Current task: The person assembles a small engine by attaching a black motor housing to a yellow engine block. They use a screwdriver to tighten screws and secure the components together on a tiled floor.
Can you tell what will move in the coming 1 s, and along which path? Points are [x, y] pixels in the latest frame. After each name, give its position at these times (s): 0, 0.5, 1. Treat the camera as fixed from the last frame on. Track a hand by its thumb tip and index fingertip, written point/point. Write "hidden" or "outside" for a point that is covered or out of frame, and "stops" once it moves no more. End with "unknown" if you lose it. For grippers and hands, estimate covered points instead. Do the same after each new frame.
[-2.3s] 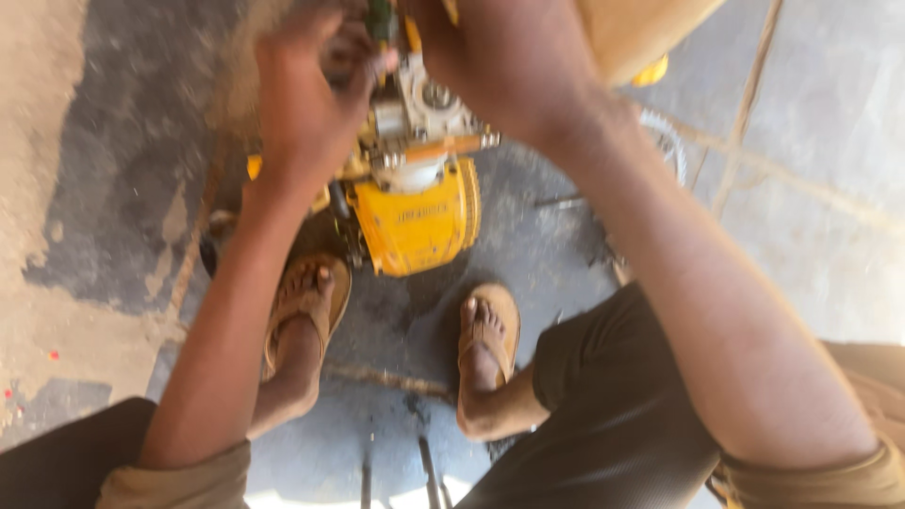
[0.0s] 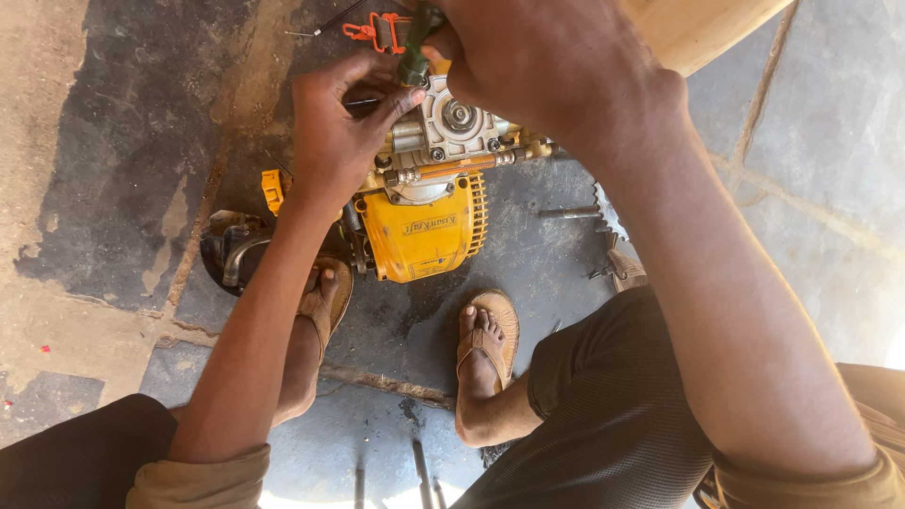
green-handled screwdriver: hidden [417, 55] [407, 77]
left hand: [421, 93]/[417, 75] [419, 93]/[412, 75] [337, 131]/[363, 99]

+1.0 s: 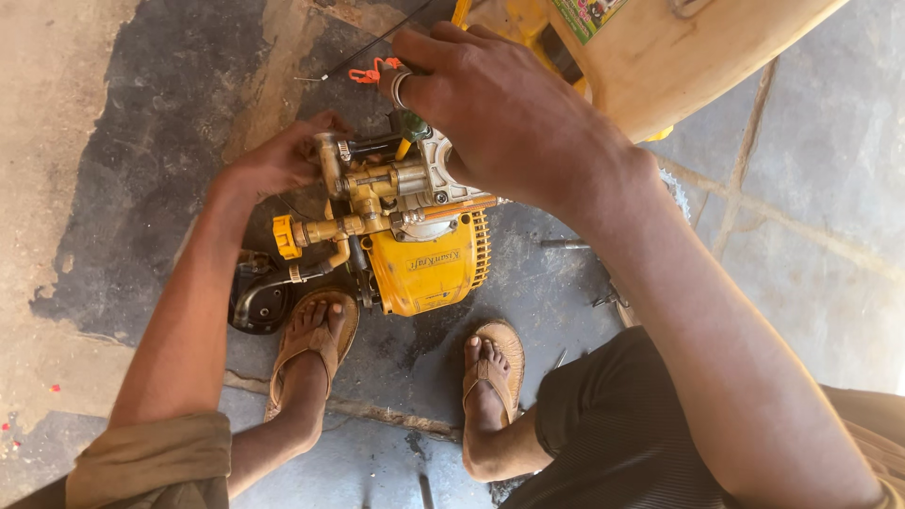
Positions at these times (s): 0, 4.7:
green-handled screwdriver: [410, 124] [389, 95]
left hand: [343, 168]/[368, 138] [425, 130]/[400, 87]
right hand: [455, 136]/[416, 104] [341, 65]/[384, 35]

